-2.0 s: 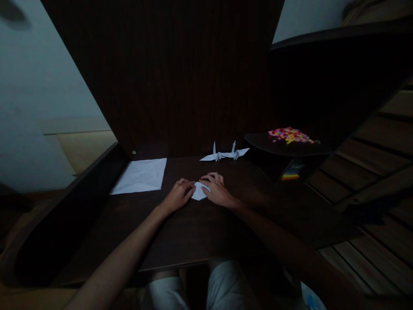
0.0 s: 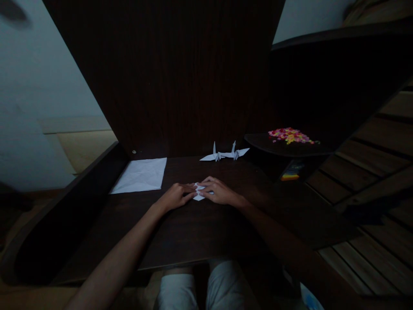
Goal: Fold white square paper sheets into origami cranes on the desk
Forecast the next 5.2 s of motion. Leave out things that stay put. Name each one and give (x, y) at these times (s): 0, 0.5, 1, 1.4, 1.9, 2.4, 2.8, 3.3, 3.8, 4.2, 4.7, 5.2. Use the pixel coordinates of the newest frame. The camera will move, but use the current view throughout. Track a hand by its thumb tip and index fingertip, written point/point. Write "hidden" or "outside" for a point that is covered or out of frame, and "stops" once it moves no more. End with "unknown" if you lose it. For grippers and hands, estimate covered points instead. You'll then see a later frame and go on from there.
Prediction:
left hand: (197, 196)/(200, 194) (195, 200)/(199, 195) (197, 196)/(202, 192) (196, 192)/(200, 187) (191, 185)/(197, 182) (186, 189)/(195, 181) (187, 190)/(197, 185) (191, 190)/(198, 187) (192, 193)/(201, 187) (192, 201)/(201, 187) (196, 197)/(201, 193) (195, 192)/(198, 186)
right hand: (201, 195)/(196, 193) (202, 199)/(197, 193) (201, 200)/(196, 190) (201, 199)/(195, 183) (203, 188)/(196, 184) (204, 192)/(196, 186) (207, 189)/(197, 187) (200, 202)/(199, 192) (202, 193)/(201, 194) (207, 191)/(198, 189) (204, 198)/(195, 184) (205, 192)/(196, 183)

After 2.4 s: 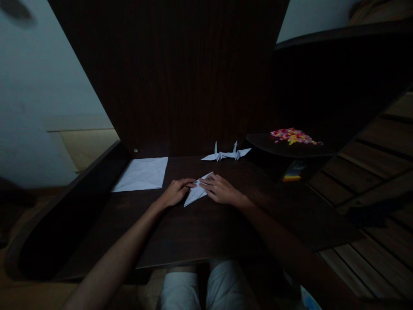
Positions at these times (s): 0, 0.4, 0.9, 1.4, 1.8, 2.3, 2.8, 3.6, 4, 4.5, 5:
partly folded white origami paper: (198, 189) (198, 189) (198, 190) (200, 191) (203, 190) (204, 194) (203, 191) (206, 191) (203, 198) stops
left hand: (187, 188)/(196, 181) (188, 189)/(198, 185) (192, 190)/(199, 186) (193, 192)/(202, 187) (193, 201)/(202, 187) (197, 197)/(202, 192) (196, 191)/(199, 185) (198, 189)/(197, 188) (198, 188)/(199, 188) (201, 196)/(201, 184) (201, 198)/(203, 183)
right hand: (205, 191)/(197, 186) (208, 189)/(198, 187) (201, 202)/(200, 192) (203, 193)/(202, 193) (208, 190)/(199, 188) (205, 198)/(196, 184) (206, 191)/(197, 183) (203, 183)/(200, 187) (207, 198)/(202, 194) (207, 192)/(204, 190) (206, 189)/(204, 187)

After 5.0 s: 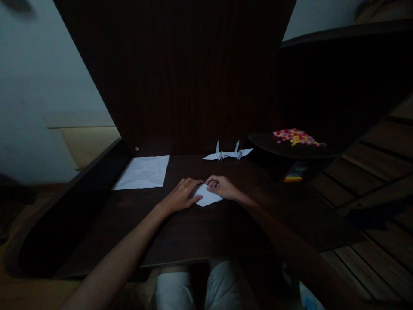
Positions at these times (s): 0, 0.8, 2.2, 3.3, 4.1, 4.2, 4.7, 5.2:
partly folded white origami paper: (206, 195) (205, 193) (205, 192) (198, 191) (200, 186) stops
left hand: (202, 198)/(204, 183) (201, 195)/(202, 189) (199, 195)/(205, 194) (196, 188)/(196, 185) (198, 184)/(195, 176) (199, 184)/(196, 176) (199, 183)/(194, 180) (198, 182)/(193, 185)
right hand: (207, 188)/(205, 186) (207, 188)/(203, 184) (206, 196)/(199, 190) (201, 189)/(203, 182) (203, 184)/(205, 173) (203, 183)/(205, 174) (204, 183)/(207, 177) (202, 184)/(208, 181)

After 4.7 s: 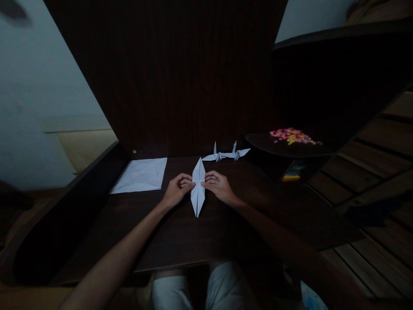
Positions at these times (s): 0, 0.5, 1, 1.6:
left hand: (196, 185)/(192, 181) (196, 184)/(191, 187) (198, 185)/(195, 191) (197, 185)/(196, 191)
right hand: (201, 184)/(204, 178) (200, 185)/(205, 182) (200, 185)/(201, 185) (199, 188)/(198, 184)

